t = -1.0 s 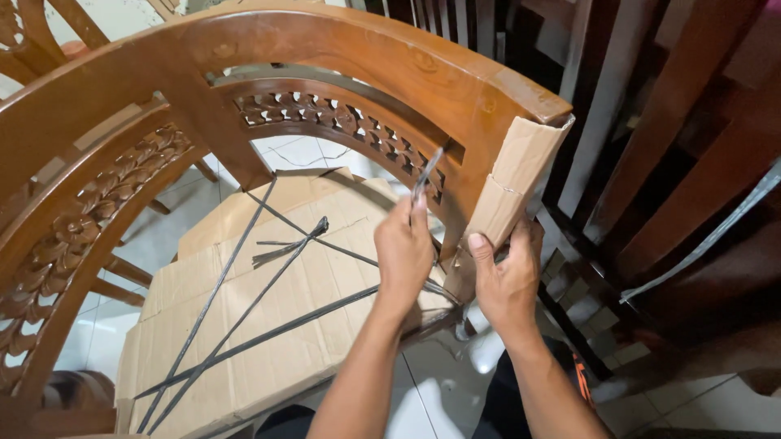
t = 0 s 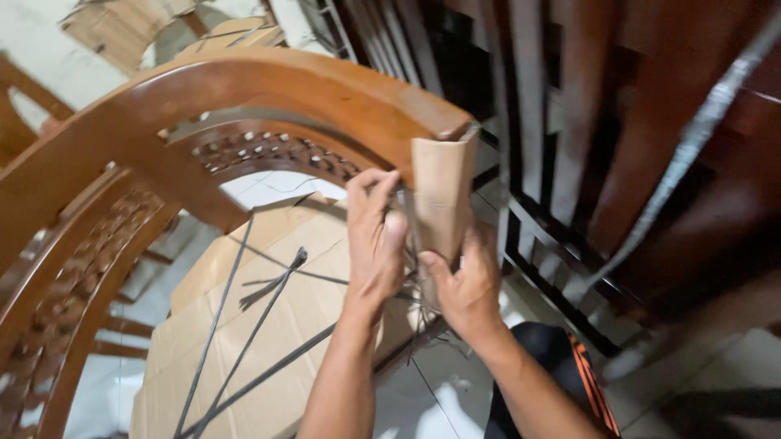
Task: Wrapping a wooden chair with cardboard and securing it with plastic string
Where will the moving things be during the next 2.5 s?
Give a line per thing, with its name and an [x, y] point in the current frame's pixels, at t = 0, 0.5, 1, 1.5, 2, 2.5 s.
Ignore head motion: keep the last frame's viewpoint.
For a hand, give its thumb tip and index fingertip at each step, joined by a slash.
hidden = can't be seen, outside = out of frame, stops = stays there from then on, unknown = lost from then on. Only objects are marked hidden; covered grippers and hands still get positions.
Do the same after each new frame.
folded cardboard strip: [442, 207] [458, 197] [464, 206] [434, 212] [424, 219] [413, 230]
dark plastic string: [408, 217] [400, 211] [403, 217] [462, 227] [396, 237] [378, 259]
left hand: [403, 218]/[401, 174] [463, 227]/[410, 181] [461, 240]/[411, 174] [459, 234]/[395, 173] [435, 253]/[419, 235] [385, 308]/[402, 326]
right hand: [425, 253]/[461, 214] [470, 273]/[458, 240] [457, 191]/[480, 149] [499, 254]/[485, 259] [460, 335]/[451, 324] [396, 313]/[397, 313]

